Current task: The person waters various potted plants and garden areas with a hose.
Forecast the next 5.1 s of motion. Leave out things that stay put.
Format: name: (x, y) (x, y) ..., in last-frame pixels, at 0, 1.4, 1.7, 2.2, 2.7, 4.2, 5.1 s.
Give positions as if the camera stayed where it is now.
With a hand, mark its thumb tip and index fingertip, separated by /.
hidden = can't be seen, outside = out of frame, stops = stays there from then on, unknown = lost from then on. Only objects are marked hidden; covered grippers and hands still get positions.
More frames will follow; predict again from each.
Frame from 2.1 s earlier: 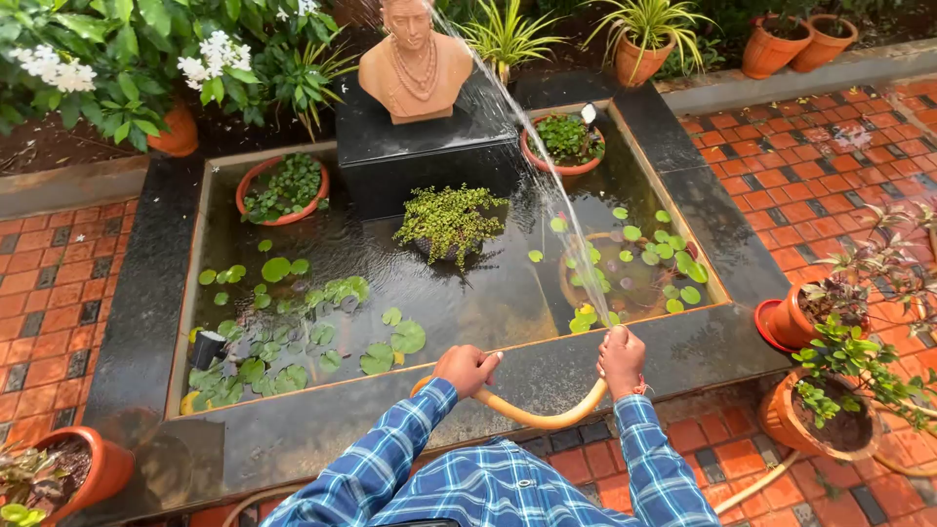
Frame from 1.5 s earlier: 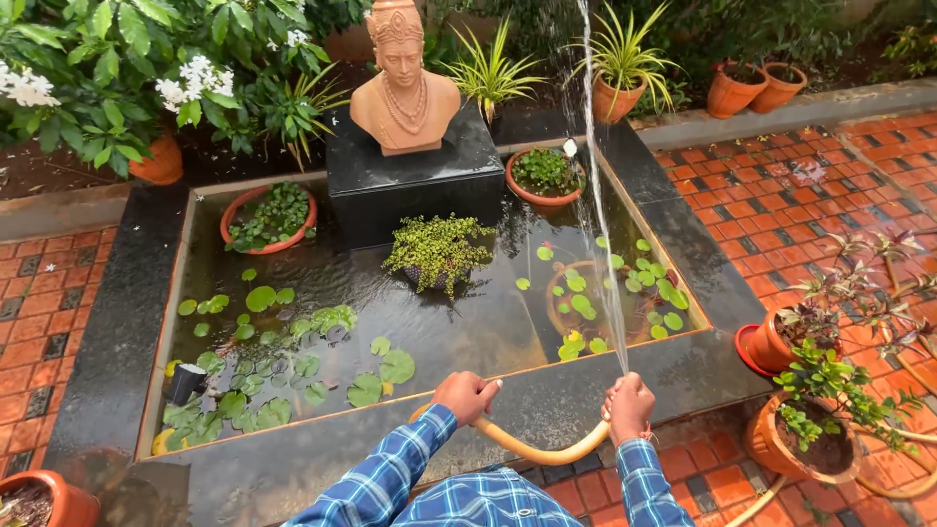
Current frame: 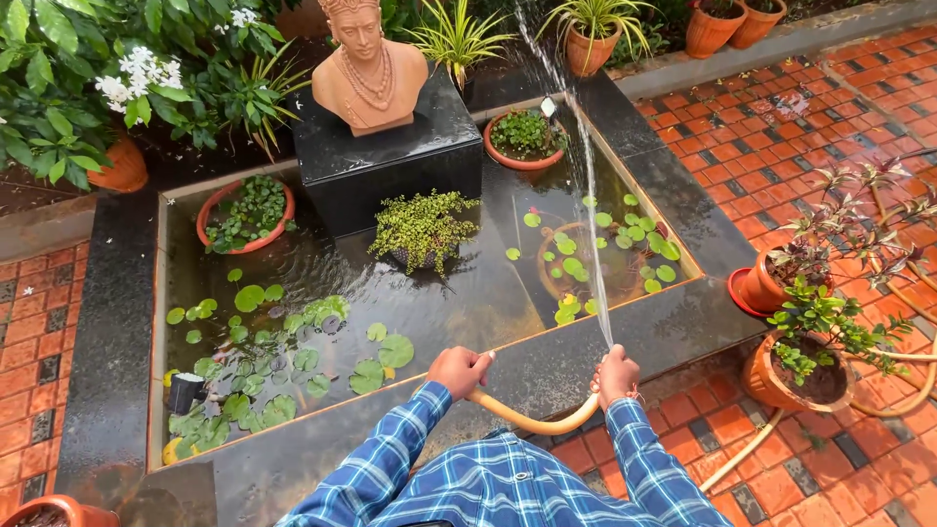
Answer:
yellow-orange garden hose: (548, 427) (540, 437) (535, 426) (532, 420) (529, 414) (423, 439) (413, 431)
left hand: (492, 355)/(482, 383) (488, 366)/(476, 392) (487, 367)/(476, 391) (480, 366)/(468, 391) (472, 361)/(463, 387) (340, 441)/(353, 468) (336, 444)/(350, 470)
right hand: (614, 349)/(605, 361) (614, 362)/(604, 373) (637, 363)/(625, 373) (642, 353)/(629, 362) (625, 336)/(613, 346) (400, 324)/(404, 339) (384, 315)/(388, 329)

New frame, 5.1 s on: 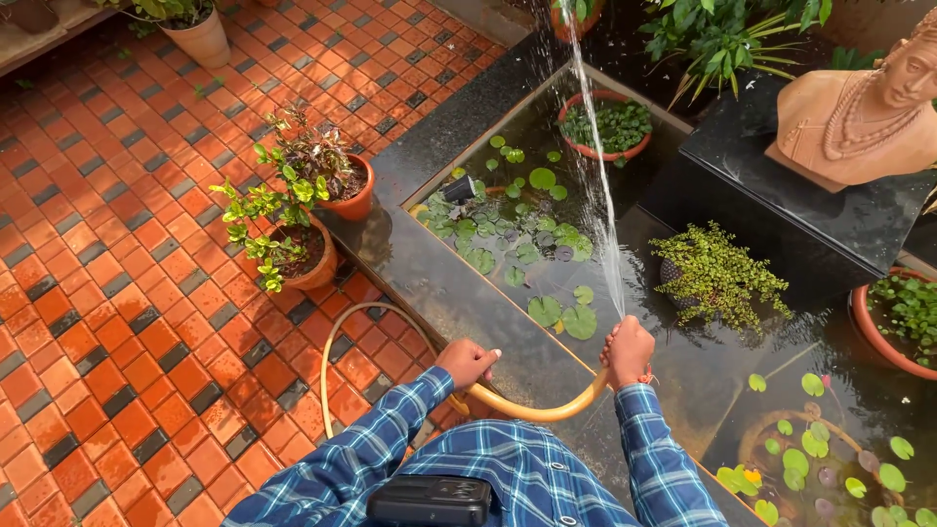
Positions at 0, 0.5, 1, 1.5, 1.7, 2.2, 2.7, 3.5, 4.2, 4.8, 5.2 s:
yellow-orange garden hose: (548, 414) (561, 419) (564, 420) (544, 451) (512, 440) (469, 406) (461, 394) (453, 387) (459, 400) (473, 406) (489, 403)
left hand: (500, 354)/(486, 377) (504, 361)/(494, 386) (498, 370)/(489, 396) (485, 398)/(475, 427) (447, 393)/(442, 424) (402, 370)/(401, 397) (393, 353)/(391, 382) (386, 346)/(383, 374) (390, 358)/(386, 386) (404, 364)/(398, 391) (419, 365)/(414, 392)
right hand: (626, 321)/(616, 334) (640, 326)/(632, 336) (626, 328)/(620, 339) (546, 347)/(549, 364) (506, 339)/(511, 355) (474, 313)/(477, 328) (467, 306)/(471, 323) (463, 296)/(465, 313) (473, 310)/(474, 326) (482, 316)/(482, 333) (493, 315)/(494, 334)

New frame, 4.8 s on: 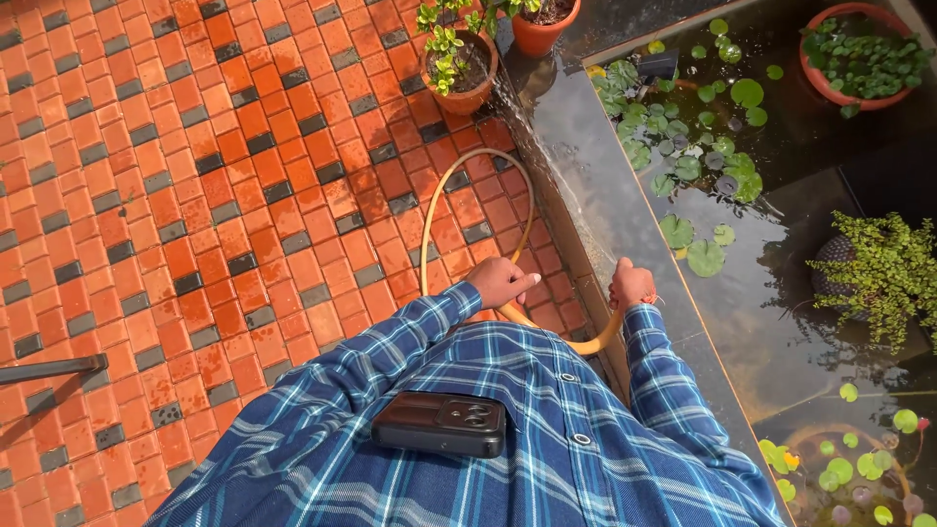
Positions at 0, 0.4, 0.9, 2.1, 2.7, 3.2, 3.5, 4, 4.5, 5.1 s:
yellow-orange garden hose: (580, 348) (597, 354) (614, 357) (623, 336) (593, 300) (598, 289) (602, 278) (616, 218) (622, 198) (620, 193)
left hand: (537, 279)/(517, 301) (551, 288)/(532, 310) (565, 293)/(546, 317) (563, 273)/(546, 299) (550, 249)/(536, 275) (558, 243)/(542, 266) (564, 240)/(547, 262) (591, 204)/(577, 224) (597, 188)/(592, 212) (596, 183)/(590, 209)
right hand: (623, 262)/(616, 280) (634, 267)/(626, 286) (640, 271)/(635, 291) (643, 250)/(638, 271) (663, 194)/(653, 218) (681, 188)/(680, 207) (679, 169)/(679, 187) (669, 77)/(673, 91) (649, 55)/(654, 62) (646, 44)/(653, 52)

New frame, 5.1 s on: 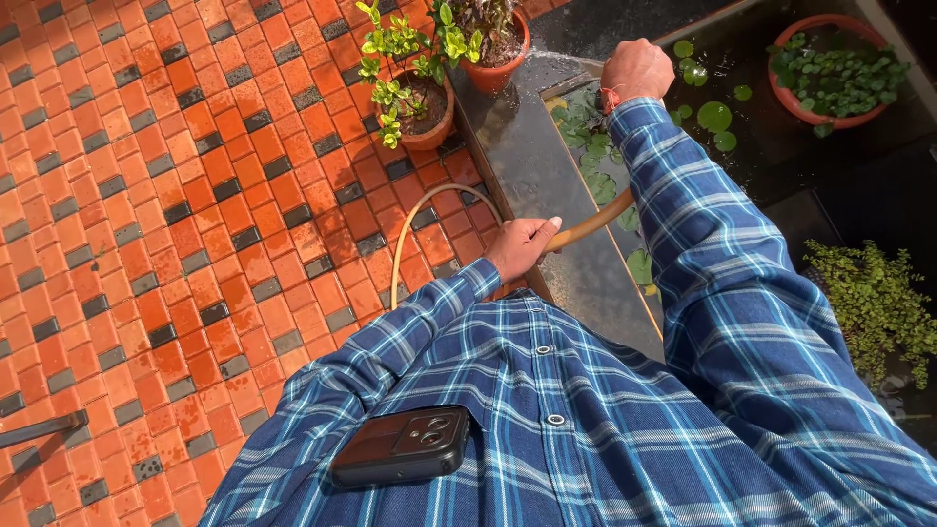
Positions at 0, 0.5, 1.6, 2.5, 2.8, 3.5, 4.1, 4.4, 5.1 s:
yellow-orange garden hose: (593, 224) (595, 217) (598, 212) stops
right hand: (616, 60)/(625, 67) (617, 53)/(628, 60) (619, 45)/(632, 57) (621, 43)/(634, 55) (622, 40)/(631, 51) (623, 39)/(635, 51) (628, 39)/(637, 50) stops

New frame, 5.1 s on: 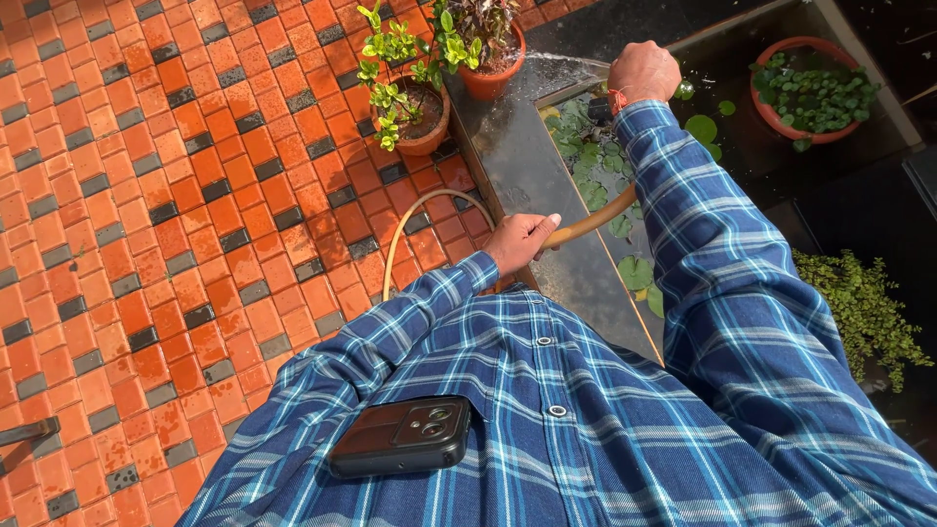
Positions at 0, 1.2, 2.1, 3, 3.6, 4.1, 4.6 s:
yellow-orange garden hose: (596, 220) (600, 384) outside (592, 526) outside outside outside
left hand: (558, 219)/(557, 242) (576, 318)/(560, 334) (588, 474)/(566, 477) (578, 472)/(558, 481) outside outside outside
right hand: (622, 58)/(635, 75) (672, 346)/(662, 353) (637, 437)/(623, 457) (657, 426)/(644, 447) outside outside outside

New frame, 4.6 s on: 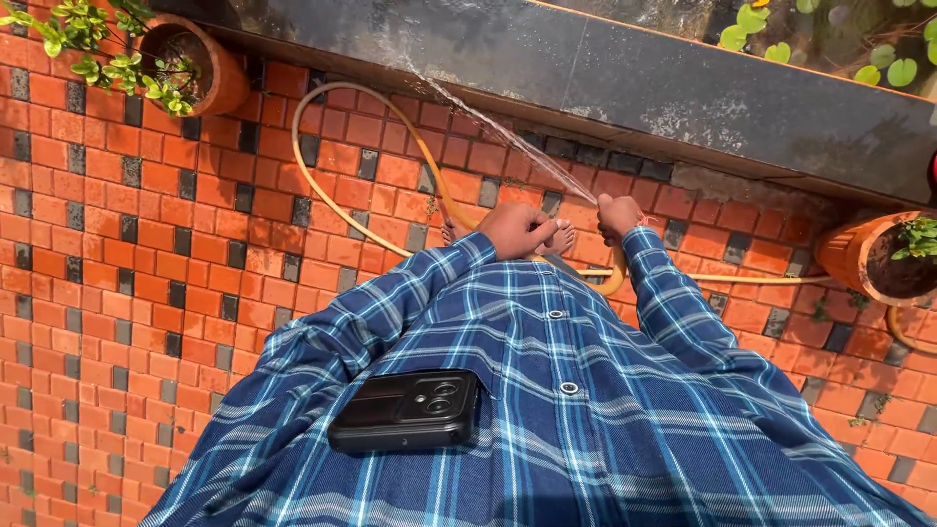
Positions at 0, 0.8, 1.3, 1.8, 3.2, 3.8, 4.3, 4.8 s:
yellow-orange garden hose: (603, 287) (565, 314) (556, 294) (562, 284) (565, 243) (574, 224) (571, 234) (557, 259)
left hand: (559, 225)/(548, 234) (581, 248)/(557, 256) (570, 229)/(550, 235) (579, 215)/(558, 223) (550, 177)/(530, 195) (533, 163)/(519, 183) (531, 174)/(516, 193) (521, 193)/(506, 210)
right hand: (604, 201)/(606, 217) (668, 316)/(651, 315) (669, 303)/(652, 301) (675, 296)/(655, 295) (702, 209)/(681, 212) (725, 154)/(707, 159) (705, 180)/(690, 185) (693, 211)/(674, 215)

